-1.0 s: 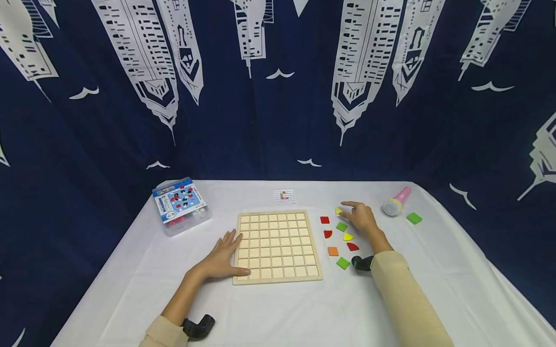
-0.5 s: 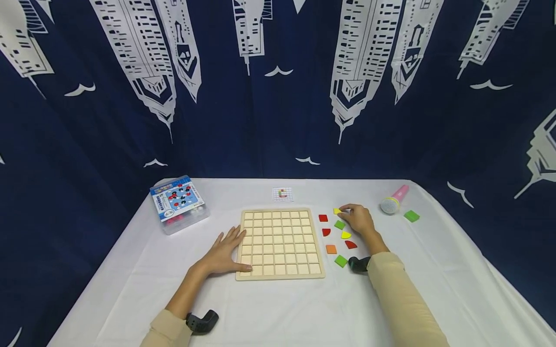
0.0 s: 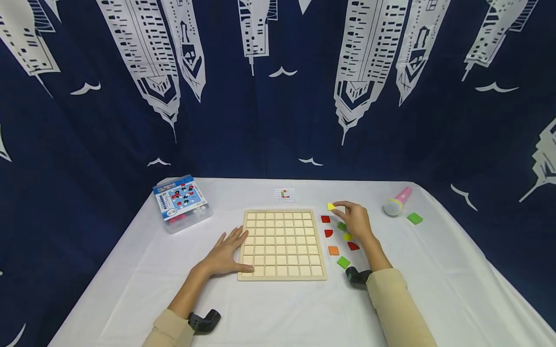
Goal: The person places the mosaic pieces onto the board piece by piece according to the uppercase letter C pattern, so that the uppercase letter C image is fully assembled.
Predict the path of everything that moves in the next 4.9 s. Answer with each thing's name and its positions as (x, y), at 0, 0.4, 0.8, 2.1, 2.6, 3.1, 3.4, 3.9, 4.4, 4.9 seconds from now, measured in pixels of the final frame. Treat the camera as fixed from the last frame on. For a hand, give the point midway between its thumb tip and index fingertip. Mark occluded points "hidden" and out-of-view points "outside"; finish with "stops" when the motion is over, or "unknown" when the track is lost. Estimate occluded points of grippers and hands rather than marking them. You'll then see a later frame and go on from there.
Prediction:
yellow quarter-circle tile: (331, 206) (292, 215) (289, 222) stops
red square tile: (326, 219) (326, 219) (326, 219) hidden (325, 219) (288, 213) (279, 222) stops
right hand: (338, 208) (301, 216) (296, 223) (321, 211) (334, 219) (297, 214) (287, 221) (291, 219) (350, 229) (357, 234)

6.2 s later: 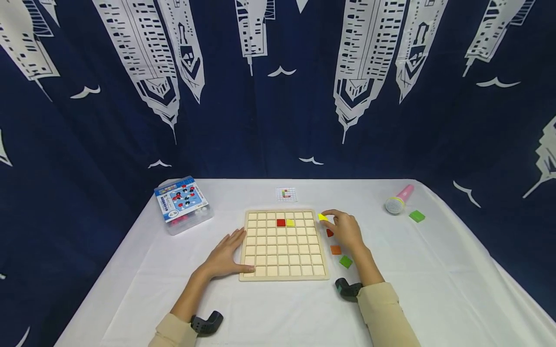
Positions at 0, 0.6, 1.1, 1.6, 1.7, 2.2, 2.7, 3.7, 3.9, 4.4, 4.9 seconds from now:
yellow quarter-circle tile: (322, 218) (312, 215) (362, 228) (365, 227) (364, 227) (295, 215) (272, 222) stops
right hand: (328, 218) (317, 216) (368, 228) (375, 229) (375, 228) (304, 214) (279, 221) (279, 221) (279, 221) (284, 218) (350, 216)

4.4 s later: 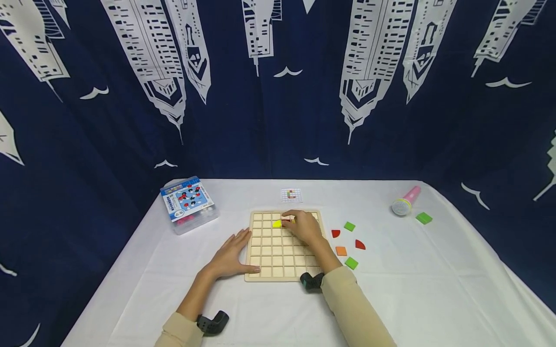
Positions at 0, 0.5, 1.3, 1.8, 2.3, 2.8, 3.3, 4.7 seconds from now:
green square tile: (349, 227) (349, 227) (319, 219) (276, 231) stops
green square tile: (351, 263) (351, 263) (351, 263) (351, 263) (351, 263) (351, 263) (351, 263) (276, 241)
right hand: (289, 219) (355, 217) (328, 220) (285, 229) (284, 230) (328, 233) (360, 257) (287, 242)

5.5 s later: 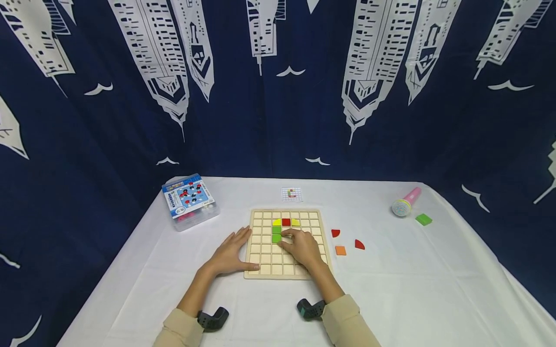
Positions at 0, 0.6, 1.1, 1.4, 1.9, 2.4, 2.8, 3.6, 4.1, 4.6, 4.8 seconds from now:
red quarter-circle tile: (335, 232) (335, 232) (335, 232) (336, 231) (338, 233) (312, 232) (278, 246) stops
right hand: (286, 238) (334, 227) (345, 231) (338, 231) (346, 235) (319, 234) (286, 247) (284, 249) (306, 242) (350, 249) (350, 251)

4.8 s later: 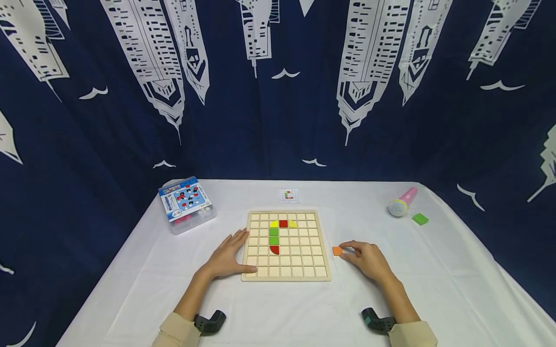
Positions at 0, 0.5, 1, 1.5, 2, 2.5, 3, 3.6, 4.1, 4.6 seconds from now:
orange square tile: (337, 251) (308, 243) (284, 250) stops
red quarter-circle tile: (356, 245) (356, 245) (356, 245) (356, 245) (356, 245) (356, 245) (352, 244) (348, 243) (305, 247) (295, 250)
right hand: (347, 251) (317, 244) (292, 250) (296, 248) (349, 242) (368, 246) (364, 243) (351, 243) (309, 247) (299, 250)

